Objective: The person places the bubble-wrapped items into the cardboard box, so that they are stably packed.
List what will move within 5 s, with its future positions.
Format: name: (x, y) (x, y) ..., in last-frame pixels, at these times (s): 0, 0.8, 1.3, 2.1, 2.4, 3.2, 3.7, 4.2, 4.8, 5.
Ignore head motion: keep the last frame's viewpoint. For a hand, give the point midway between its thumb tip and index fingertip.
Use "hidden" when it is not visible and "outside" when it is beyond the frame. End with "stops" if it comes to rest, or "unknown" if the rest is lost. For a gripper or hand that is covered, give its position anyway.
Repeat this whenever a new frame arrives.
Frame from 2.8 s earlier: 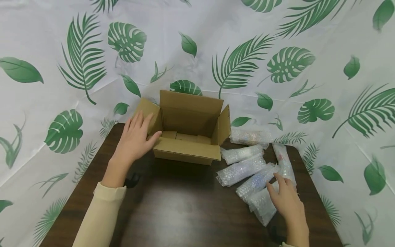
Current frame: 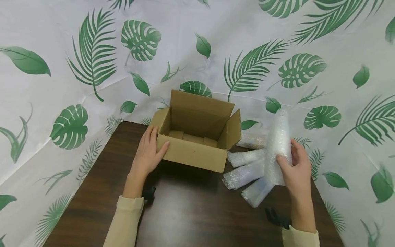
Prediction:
large white bubble-wrapped item: (278, 148) (236, 116) (198, 113) (188, 134) (188, 139) hidden hidden (197, 143) stops
right hand: (285, 145) (246, 123) (212, 120) (195, 133) (193, 137) (189, 138) (198, 132) (238, 154) (260, 179) (259, 182)

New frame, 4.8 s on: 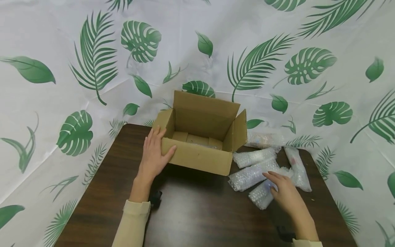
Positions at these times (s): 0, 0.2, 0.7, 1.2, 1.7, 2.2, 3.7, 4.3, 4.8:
bluish bubble-wrapped item: (270, 188) (270, 189) (271, 191) (272, 191) (269, 192) (267, 192) (278, 146) (262, 113) (225, 102)
right hand: (268, 180) (266, 183) (270, 191) (269, 192) (267, 192) (266, 192) (278, 145) (263, 111) (227, 100)

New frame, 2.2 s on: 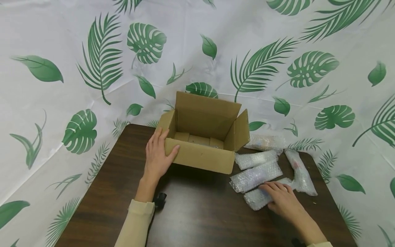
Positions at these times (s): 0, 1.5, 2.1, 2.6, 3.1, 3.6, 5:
bluish bubble-wrapped item: (269, 193) (282, 147) (267, 114) (230, 102) (205, 111) (202, 127) (198, 139)
right hand: (267, 194) (281, 147) (265, 113) (230, 101) (202, 109) (195, 125) (191, 126)

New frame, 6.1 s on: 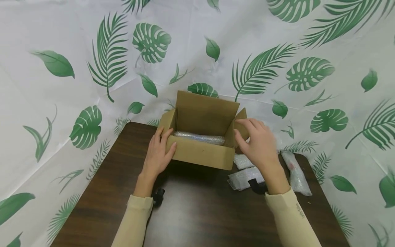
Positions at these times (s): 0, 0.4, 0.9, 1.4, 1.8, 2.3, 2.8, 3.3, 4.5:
lilac bubble-wrapped item: (250, 177) (250, 177) (250, 177) (258, 176) (257, 173) (263, 174) (270, 178) (278, 179) (287, 145)
right hand: (238, 126) (264, 140) (255, 169) (251, 174) (252, 176) (251, 177) (252, 178) (259, 177) (277, 140)

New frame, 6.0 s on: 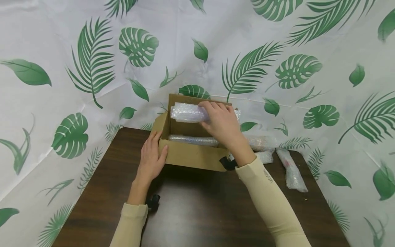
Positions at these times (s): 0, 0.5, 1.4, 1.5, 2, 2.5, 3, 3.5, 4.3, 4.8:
lilac bubble-wrapped item: (204, 114) (195, 131) (190, 138) (188, 140) stops
small white bubble-wrapped item: (260, 158) (260, 158) (260, 158) (260, 158) (260, 158) (260, 158) (260, 158) (260, 158) (249, 160) (249, 158)
right hand: (202, 115) (192, 131) (189, 137) (189, 138) (192, 137) (199, 135) (220, 134) (250, 135) (253, 157) (254, 159)

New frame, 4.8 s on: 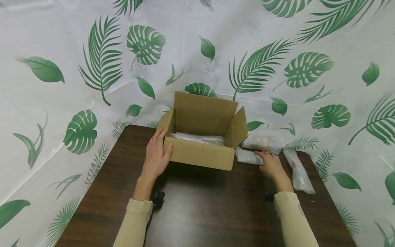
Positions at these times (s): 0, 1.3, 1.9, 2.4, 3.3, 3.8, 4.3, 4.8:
small white bubble-wrapped item: (256, 158) (257, 160) (263, 154) (272, 140) (264, 110) (230, 103) (201, 105) (193, 120)
right hand: (260, 159) (260, 160) (264, 153) (274, 141) (266, 111) (237, 106) (210, 106) (201, 119)

